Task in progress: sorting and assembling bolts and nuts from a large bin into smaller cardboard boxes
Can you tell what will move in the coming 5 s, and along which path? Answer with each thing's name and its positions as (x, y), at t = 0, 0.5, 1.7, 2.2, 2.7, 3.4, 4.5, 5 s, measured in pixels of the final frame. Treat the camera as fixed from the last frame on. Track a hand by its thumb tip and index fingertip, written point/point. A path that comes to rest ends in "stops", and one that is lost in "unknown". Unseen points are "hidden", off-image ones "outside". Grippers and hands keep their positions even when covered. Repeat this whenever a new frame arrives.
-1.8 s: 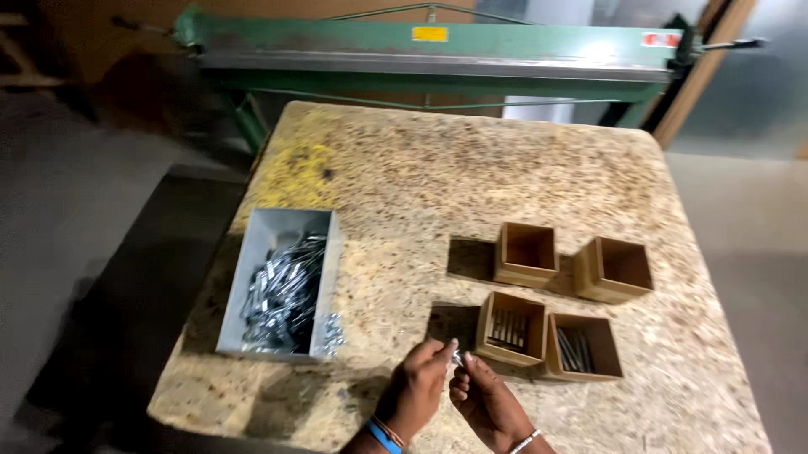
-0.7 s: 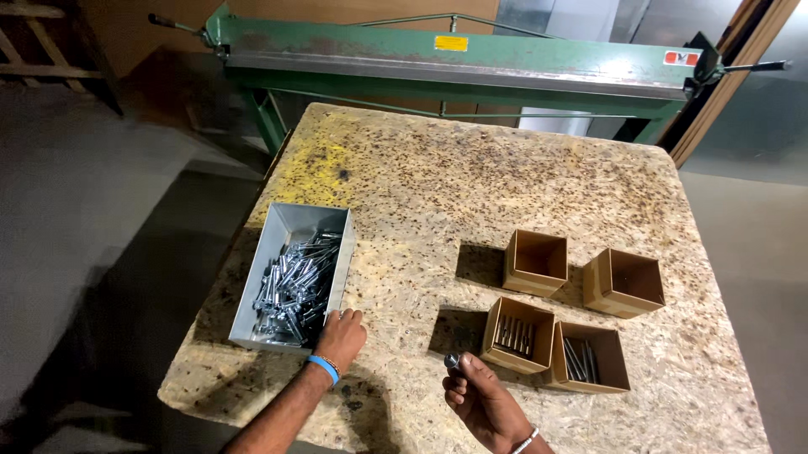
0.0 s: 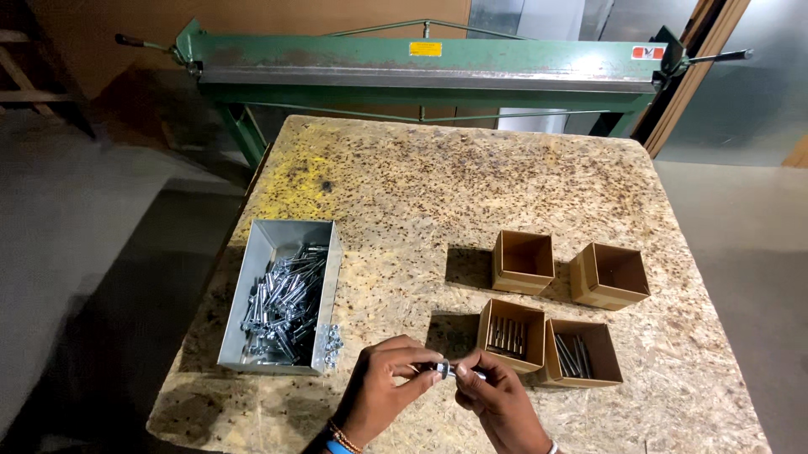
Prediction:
steel anchor bolt with washer: (465, 372) (462, 369) (395, 365) (265, 297) hidden hidden hidden hidden
small steel hex nut: (441, 370) (440, 366) (377, 366) hidden hidden hidden hidden hidden
steel anchor bolt: hidden hidden hidden hidden hidden hidden (548, 356) (480, 364)
steel anchor sleeve: hidden hidden hidden hidden hidden hidden (490, 308) (442, 363)
left hand: (441, 374)/(445, 360) (447, 380)/(440, 337) (395, 374)/(397, 363) (277, 316)/(286, 301) (390, 334)/(398, 334) (487, 345)/(489, 341) (472, 289)/(480, 295) (463, 367)/(467, 354)
right hand: (458, 370)/(463, 380) (459, 366)/(461, 375) (414, 362)/(415, 343) (575, 320)/(576, 317) (571, 344)/(564, 346) (583, 340)/(579, 333) (554, 350)/(548, 350) (490, 364)/(488, 366)

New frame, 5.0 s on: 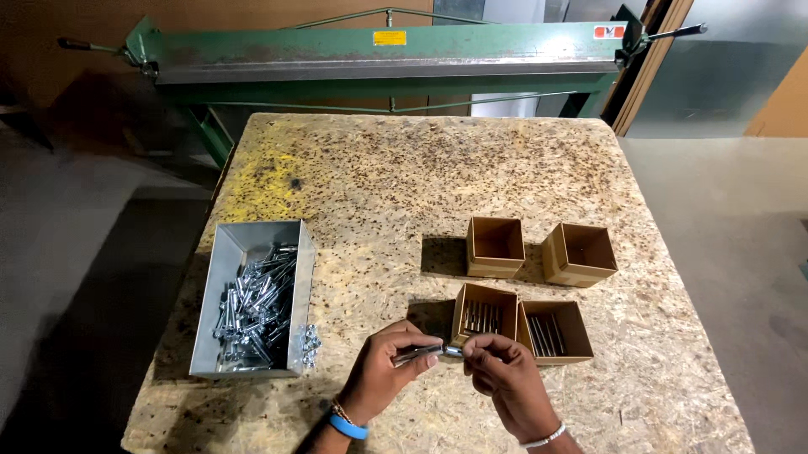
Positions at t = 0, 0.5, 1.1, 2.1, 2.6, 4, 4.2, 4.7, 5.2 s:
steel anchor bolt: (457, 352) (450, 391) (469, 394) (414, 383) (410, 384) (430, 373) (429, 366) (451, 367) (438, 357)
steel anchor sleeve: (418, 354) (447, 391) hidden hidden hidden hidden hidden hidden hidden
steel washer: hidden hidden hidden (407, 380) (404, 382) (423, 370) (423, 363) (441, 360) (430, 350)
small steel hex nut: hidden hidden hidden hidden hidden (410, 373) (395, 415) hidden hidden
left hand: (438, 357)/(442, 344) (467, 410)/(470, 358) (410, 328)/(423, 314) (403, 388)/(393, 367) (318, 362)/(326, 365) (419, 387)/(415, 342) (410, 367)/(405, 365) (346, 407)/(350, 377) (321, 344)/(323, 347)
right hand: (467, 351)/(464, 354) (469, 345)/(423, 363) (471, 382)/(476, 393) (415, 380)/(419, 374) (413, 382)/(419, 380) (436, 364)/(437, 370) (431, 366)/(434, 368) (455, 354)/(456, 366) (444, 347)/(445, 356)

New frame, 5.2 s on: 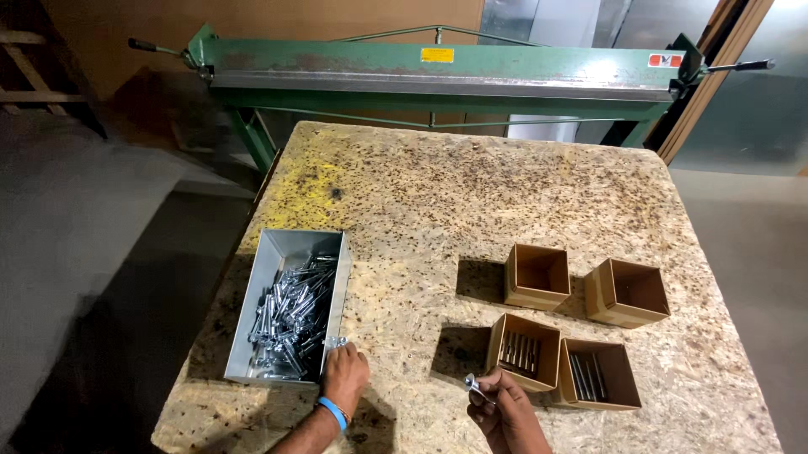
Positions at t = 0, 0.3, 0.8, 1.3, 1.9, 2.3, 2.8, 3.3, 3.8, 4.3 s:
small steel hex nut: hidden hidden (457, 379) (460, 384) (456, 387) (460, 395) (463, 390) (461, 389) (449, 405) hidden
left hand: (353, 359)/(355, 362) (353, 362)/(359, 361) (460, 387)/(458, 368) (467, 393)/(456, 383) (462, 395)/(456, 384) (462, 396)/(458, 389) (459, 387)/(456, 375) (460, 386)/(450, 386) (445, 400)/(439, 415) (291, 453)/(299, 410)
right hand: (487, 381)/(487, 391) (489, 375)/(490, 385) (481, 378)/(485, 387) (473, 385)/(484, 394) (473, 395)/(491, 401) (471, 405)/(474, 395) (473, 393)/(485, 395) (470, 394)/(481, 394) (457, 403)/(467, 410) (367, 375)/(365, 365)

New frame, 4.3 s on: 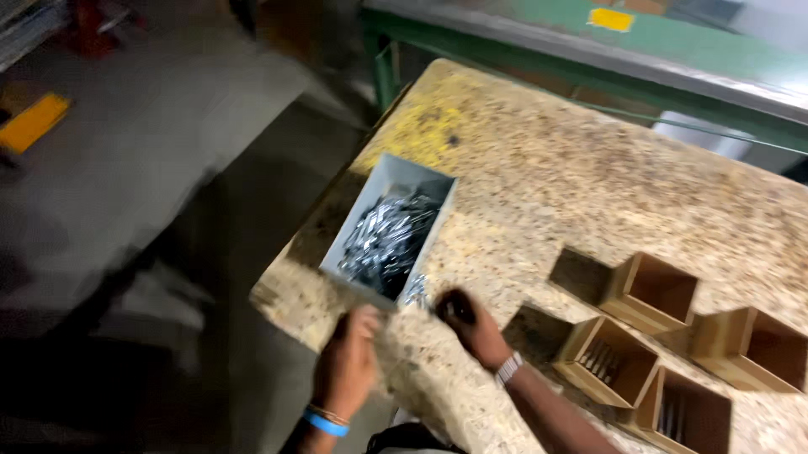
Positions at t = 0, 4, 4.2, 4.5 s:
left hand: (357, 347)/(376, 315) (535, 396)/(542, 391) (486, 380)/(502, 361) (464, 371)/(471, 367)

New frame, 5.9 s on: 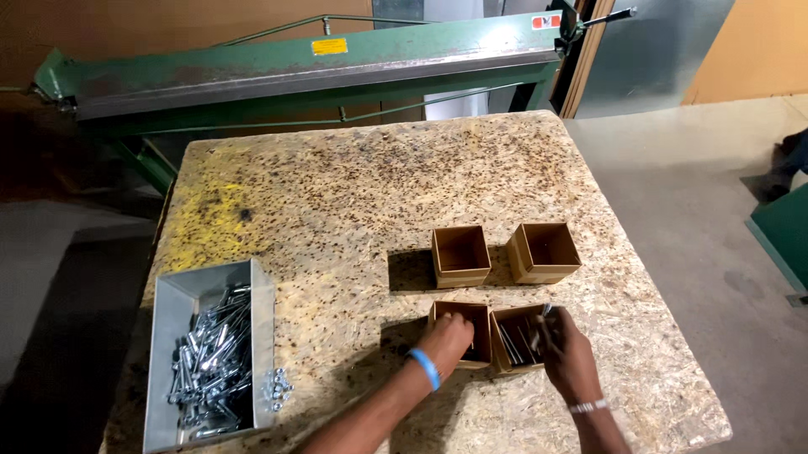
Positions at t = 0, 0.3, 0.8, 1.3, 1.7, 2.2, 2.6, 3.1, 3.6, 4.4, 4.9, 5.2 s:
steel anchor bolt: (543, 324) (532, 344) (538, 361) (502, 367) (441, 393) (420, 423) (422, 413) (435, 396) (405, 394) (398, 390) (399, 399) (396, 405)
steel anchor sleeve: hidden hidden hidden (454, 324) (380, 391) (390, 421) hidden hidden hidden hidden hidden hidden
steel washer: hidden hidden hidden hidden hidden hidden hidden hidden (392, 385) (397, 387) (392, 396) (387, 400)
left hand: (448, 343)/(456, 346) (462, 340)/(455, 334) (457, 324)/(458, 326) (446, 343)/(448, 335) (399, 400)/(385, 381) (405, 428)/(405, 419) (397, 357)/(394, 345) (388, 347)/(384, 359) (386, 390)/(392, 370) (312, 367)/(321, 364) (387, 406)/(380, 391) (386, 411)/(369, 407)
right hand: (538, 331)/(537, 321) (539, 344)/(523, 337) (540, 359)/(521, 351) (511, 381)/(503, 372) (434, 394)/(430, 389) (429, 410)/(417, 413) (428, 410)/(419, 410) (440, 392)/(438, 397) (407, 376)/(404, 385) (405, 383)/(409, 399) (401, 394)/(406, 405) (394, 402)/(398, 410)

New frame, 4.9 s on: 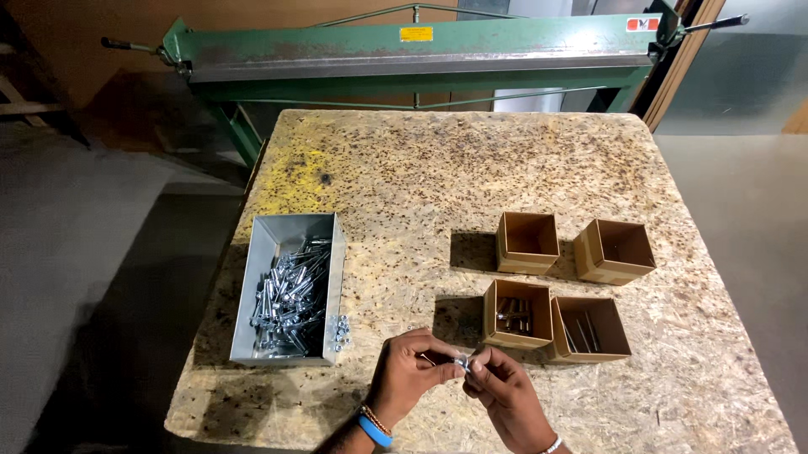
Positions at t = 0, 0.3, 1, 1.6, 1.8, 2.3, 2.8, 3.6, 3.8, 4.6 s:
steel anchor bolt: (471, 367) (471, 370) (465, 369) (457, 362) (457, 361) (460, 363) (402, 352) hidden hidden hidden
steel washer: (465, 363) (461, 366) (450, 367) (449, 361) (448, 362) (443, 361) hidden hidden hidden hidden
small steel hex nut: (458, 362) (455, 365) (445, 366) (443, 359) (443, 360) (438, 361) hidden hidden hidden hidden
left hand: (466, 367)/(460, 353) (465, 372)/(448, 365) (449, 361)/(444, 361) (445, 367)/(448, 346) (436, 362)/(445, 356) (435, 354)/(429, 369) (364, 359)/(372, 359) (382, 343)/(380, 337) (399, 348)/(399, 349) (496, 327)/(496, 327)
right hand: (474, 363)/(478, 374) (468, 368)/(470, 377) (460, 364)/(465, 373) (461, 358)/(468, 369) (457, 358)/(464, 367) (449, 360)/(459, 370) (431, 357)/(423, 347) (530, 314)/(525, 318) (510, 309)/(504, 305) (576, 326)/(571, 327)

